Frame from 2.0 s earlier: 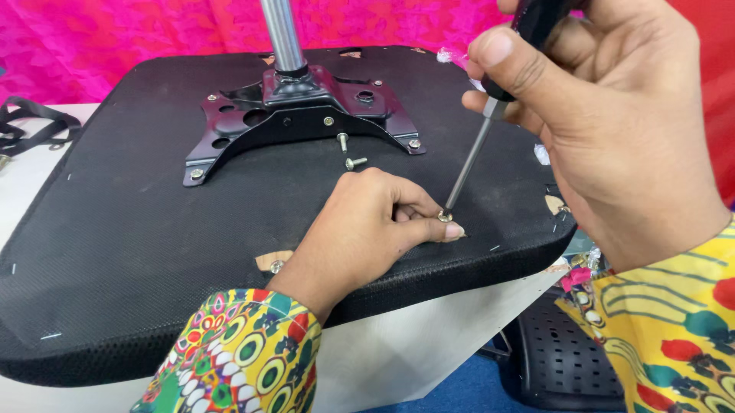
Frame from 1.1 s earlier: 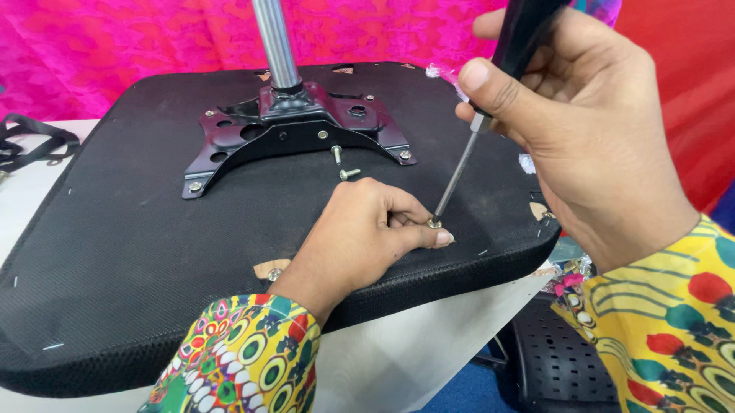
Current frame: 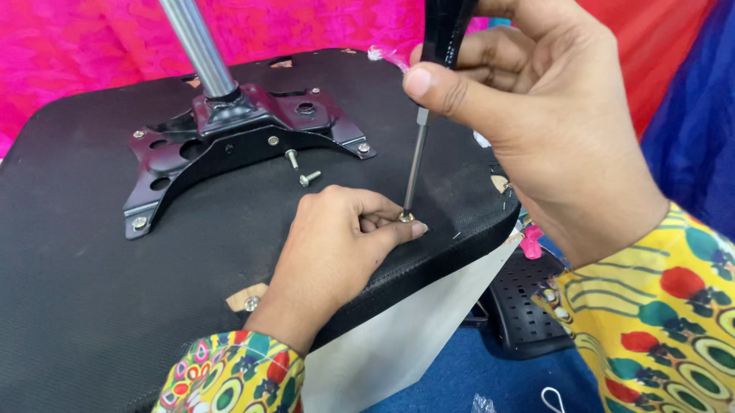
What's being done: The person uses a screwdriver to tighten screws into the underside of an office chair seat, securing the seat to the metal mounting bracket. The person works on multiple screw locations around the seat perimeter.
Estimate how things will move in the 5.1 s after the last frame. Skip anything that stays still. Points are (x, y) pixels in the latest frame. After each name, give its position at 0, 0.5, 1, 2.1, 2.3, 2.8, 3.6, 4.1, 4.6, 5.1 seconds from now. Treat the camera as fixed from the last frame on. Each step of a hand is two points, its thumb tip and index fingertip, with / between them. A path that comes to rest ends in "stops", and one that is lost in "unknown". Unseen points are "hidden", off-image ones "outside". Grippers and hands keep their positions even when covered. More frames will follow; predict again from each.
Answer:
black-handled screwdriver: (428, 92) (443, 99) (437, 100) (429, 95) (434, 104) (440, 105) (433, 108) (429, 105) (446, 95) (440, 90)
right hand: (421, 90)/(434, 8) (445, 62)/(441, 25) (458, 49)/(424, 33) (438, 67)/(408, 18) (429, 90)/outside (448, 80)/(437, 17) (417, 81)/(452, 14) (433, 84)/(443, 20) (445, 56)/(420, 21) (448, 29)/(419, 38)

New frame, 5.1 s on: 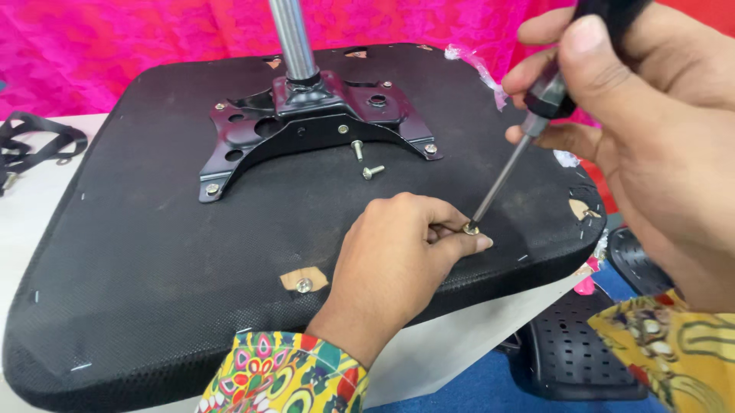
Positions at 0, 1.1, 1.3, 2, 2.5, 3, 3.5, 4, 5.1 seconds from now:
black-handled screwdriver: (550, 99) (550, 100) (562, 103) (551, 107) (542, 125) (563, 100) (552, 106) (534, 111) (533, 111)
right hand: (581, 31)/(536, 38) (567, 60)/outside (541, 80)/(583, 5) (542, 61)/outside (549, 101)/(547, 78) (591, 91)/(573, 73) (560, 45)/outside (545, 72)/(541, 6) (522, 73)/(542, 32)

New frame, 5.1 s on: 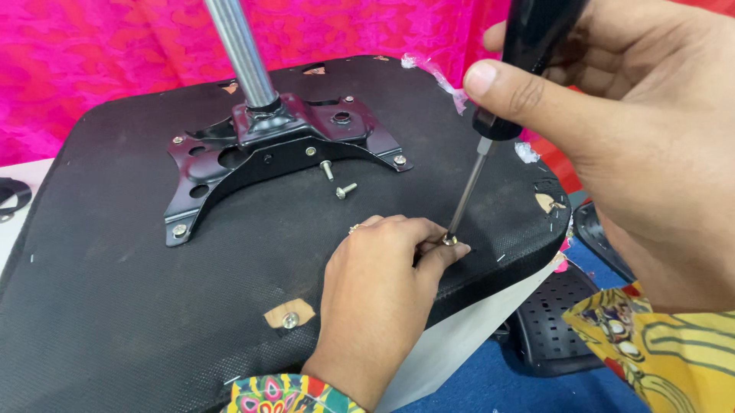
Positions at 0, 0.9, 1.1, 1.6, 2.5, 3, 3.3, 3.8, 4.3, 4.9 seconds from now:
black-handled screwdriver: (496, 123) (497, 117) (497, 126) (479, 122) (509, 127) (502, 128) (510, 123) (501, 120) (506, 124) (495, 120)
right hand: (480, 86)/(494, 43) (502, 72)/(485, 16) (498, 99)/outside (503, 81)/(480, 12) (486, 101)/(519, 15) (493, 101)/(492, 49) (506, 72)/(497, 71) (473, 109)/(490, 39) (486, 102)/(533, 7) (481, 92)/(500, 36)

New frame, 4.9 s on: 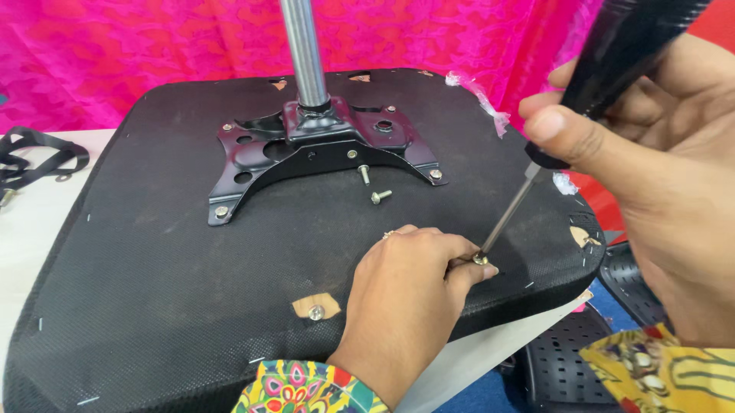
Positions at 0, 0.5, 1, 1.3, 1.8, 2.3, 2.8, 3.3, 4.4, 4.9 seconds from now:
black-handled screwdriver: (548, 149) (565, 149) (568, 149) (559, 143) (553, 136) (566, 151) (558, 147) (545, 158) (574, 151) (568, 145)
right hand: (538, 121)/(563, 72) (578, 120)/(602, 51) (600, 103)/(591, 40) (562, 86)/(574, 44) (563, 104)/(594, 33) (560, 125)/(605, 69) (548, 109)/(597, 20) (540, 124)/(592, 39) (584, 95)/(593, 49) (589, 109)/(584, 63)

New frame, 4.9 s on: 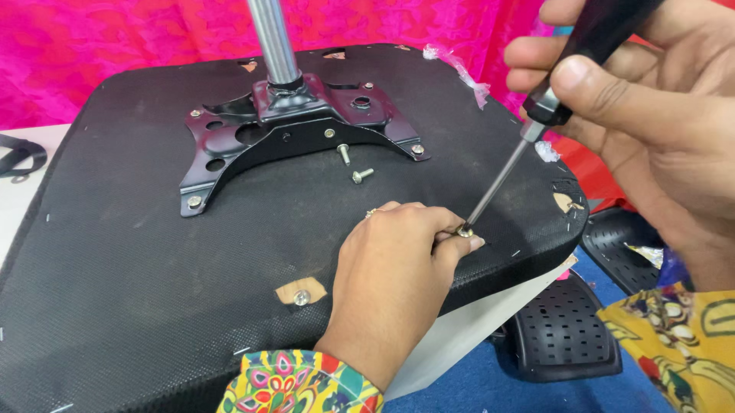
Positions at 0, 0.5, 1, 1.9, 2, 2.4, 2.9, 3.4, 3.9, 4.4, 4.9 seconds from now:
black-handled screwdriver: (548, 107) (531, 106) (538, 107) (533, 120) (531, 118) (533, 119) (546, 115) (552, 112) (541, 110) (532, 110) (543, 114)
right hand: (568, 67)/(562, 19) (562, 53)/outside (553, 39)/(533, 8) (517, 100)/(544, 14) (499, 82)/(540, 5) (537, 88)/(543, 27) (562, 74)/(548, 15) (575, 51)/(541, 21) (539, 43)/(541, 34) (524, 97)/(548, 17) (542, 74)/(557, 38)

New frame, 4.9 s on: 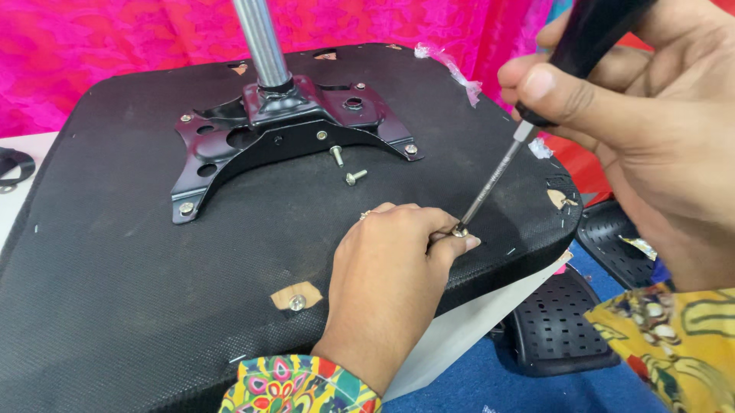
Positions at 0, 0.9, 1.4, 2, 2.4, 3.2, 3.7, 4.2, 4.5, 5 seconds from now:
black-handled screwdriver: (537, 110) (542, 110) (539, 113) (547, 115) (526, 108) (533, 110) (522, 100) (536, 106) (521, 109) (503, 119)
right hand: (535, 69)/(550, 31) (533, 41)/(539, 22) (523, 79)/(545, 23) (521, 79)/(565, 10) (554, 69)/outside (551, 71)/(515, 20) (578, 28)/(507, 50) (535, 71)/(531, 36) (537, 91)/(536, 9) (523, 71)/(489, 20)

